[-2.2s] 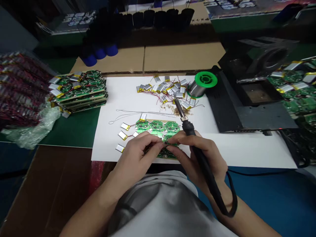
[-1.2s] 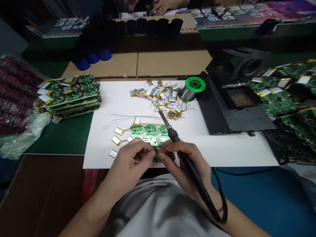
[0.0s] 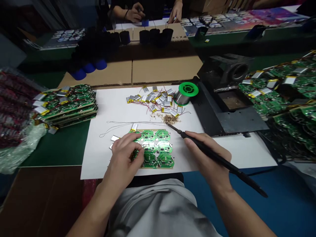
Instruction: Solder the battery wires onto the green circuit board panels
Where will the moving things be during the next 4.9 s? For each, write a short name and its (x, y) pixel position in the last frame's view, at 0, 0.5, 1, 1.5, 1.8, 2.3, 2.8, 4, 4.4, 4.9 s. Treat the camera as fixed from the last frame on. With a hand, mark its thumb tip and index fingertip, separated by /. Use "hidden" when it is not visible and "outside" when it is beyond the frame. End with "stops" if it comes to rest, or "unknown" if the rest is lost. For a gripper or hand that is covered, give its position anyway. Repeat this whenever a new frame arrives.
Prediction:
black soldering iron: (210, 153) (211, 154) (205, 193) (200, 196) (196, 198) (202, 195) (205, 191) (198, 194) (198, 194) (195, 200)
left hand: (139, 150)/(141, 154) (140, 150)/(143, 156) (141, 157)/(143, 164) (141, 157)/(141, 166) (140, 156)/(141, 166) (140, 156)/(141, 166) (143, 157)/(147, 162) (143, 157)/(145, 164) stops
right hand: (186, 139)/(185, 133) (188, 140)/(189, 133) (180, 180)/(181, 177) (174, 180)/(174, 177) (174, 180)/(171, 181) (180, 178)/(179, 178) (181, 174)/(183, 172) (173, 177)/(172, 175) (172, 177)/(171, 177) (171, 181)/(168, 182)

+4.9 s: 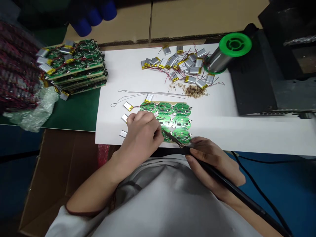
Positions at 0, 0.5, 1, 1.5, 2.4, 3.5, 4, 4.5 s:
black soldering iron: (216, 174) (226, 154) (244, 133) (253, 133) (248, 138) (259, 151) (238, 130) (264, 129)
small silver battery with yellow tape: hidden hidden hidden hidden (168, 31) (166, 129) (166, 115) hidden
left hand: (155, 128)/(157, 136) (154, 129)/(157, 136) (152, 127)/(158, 133) (151, 107)/(155, 108) outside/(174, 28) (189, 130)/(192, 132) (183, 113)/(182, 120) (171, 113)/(173, 117)
right hand: (187, 154)/(186, 154) (197, 140)/(199, 134) (218, 114)/(217, 108) (225, 117)/(224, 109) (228, 121)/(222, 113) (203, 131)/(212, 125) (200, 120)/(207, 110) (222, 110)/(220, 103)

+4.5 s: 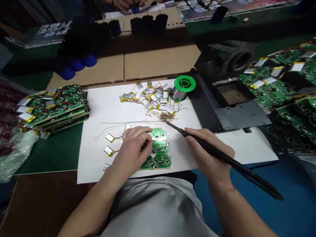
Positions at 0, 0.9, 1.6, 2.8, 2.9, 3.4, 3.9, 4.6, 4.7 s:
black soldering iron: (217, 153) (205, 160) (216, 167) (207, 168) (206, 168) (212, 163) (212, 164) (209, 162) (209, 162)
left hand: (150, 142)/(152, 146) (149, 141)/(151, 145) (148, 137)/(151, 142) (148, 135)/(151, 140) (148, 135)/(151, 140) (147, 135)/(151, 141) (149, 134)/(153, 139) (147, 136)/(151, 140) (147, 136)/(152, 141)
right hand: (187, 138)/(184, 131) (180, 145)/(179, 140) (186, 151)/(189, 147) (178, 154)/(178, 148) (179, 153)/(179, 148) (184, 148)/(186, 143) (184, 148)/(187, 143) (179, 147)/(179, 142) (179, 147)/(178, 143)

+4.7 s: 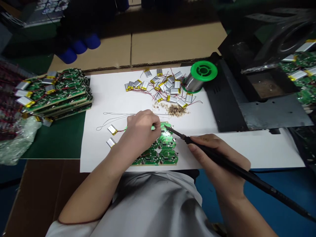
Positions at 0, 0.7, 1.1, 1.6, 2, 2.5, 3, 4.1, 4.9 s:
black soldering iron: (226, 163) (213, 163) (220, 161) (225, 164) (226, 162) (210, 164) (206, 168) (217, 169) (209, 170)
small silver battery with yellow tape: hidden hidden hidden hidden (163, 94) (162, 132) (146, 149) hidden hidden
left hand: (153, 129)/(158, 134) (153, 128)/(157, 134) (153, 127)/(157, 133) (165, 101)/(169, 102) (164, 94)/(165, 100) (164, 131)/(160, 126) (156, 147)/(154, 144) (170, 157)/(173, 158) (167, 153)/(169, 160)
right hand: (189, 144)/(190, 139) (188, 146)/(186, 142) (194, 142)/(191, 140) (197, 142)/(197, 139) (200, 143)/(200, 140) (170, 145)/(181, 137) (175, 150)/(181, 150) (180, 157)/(191, 153) (176, 154)/(185, 151)

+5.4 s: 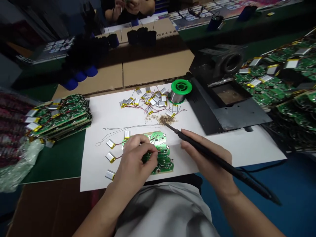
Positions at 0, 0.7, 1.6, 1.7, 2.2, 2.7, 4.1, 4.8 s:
black soldering iron: (212, 157) (216, 164) (217, 188) (214, 192) (220, 182) (219, 181) (208, 176) (207, 170)
left hand: (152, 150)/(156, 154) (153, 150)/(157, 155) (152, 148)/(157, 154) (152, 148)/(157, 154) (153, 148)/(157, 154) (154, 149)/(158, 154) (153, 150)/(157, 154) (134, 131)/(141, 132)
right hand: (182, 142)/(180, 132) (188, 150)/(188, 142) (186, 169)/(185, 168) (184, 171)/(182, 173) (194, 166)/(196, 163) (191, 165)/(194, 161) (183, 162)/(183, 158) (183, 158)/(182, 155)

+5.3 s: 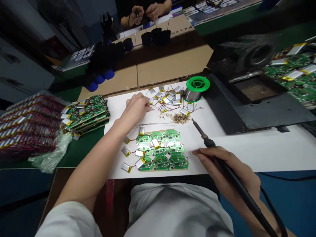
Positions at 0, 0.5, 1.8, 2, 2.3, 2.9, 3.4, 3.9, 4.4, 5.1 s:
black soldering iron: (227, 170) (228, 171) (217, 173) (217, 170) (215, 172) (214, 178) (220, 177) (249, 188) (252, 199) (251, 205)
small silver battery with yellow tape: (147, 103) (129, 97) hidden hidden hidden hidden hidden hidden hidden hidden
left hand: (145, 108)/(148, 110) (138, 91)/(134, 93) (177, 162)/(182, 164) (181, 168)/(187, 171) (185, 171)/(188, 168) (179, 164)/(183, 171) (172, 162)/(176, 168) (172, 158)/(177, 161) (173, 157)/(177, 163) (172, 157)/(176, 164)
right hand: (200, 157)/(200, 153) (200, 157)/(200, 153) (186, 162)/(191, 158) (190, 165)/(196, 160) (187, 167)/(192, 160) (185, 168)/(188, 163) (192, 168)/(198, 154) (217, 172)/(216, 162) (218, 179)/(212, 173) (217, 184)/(213, 179)

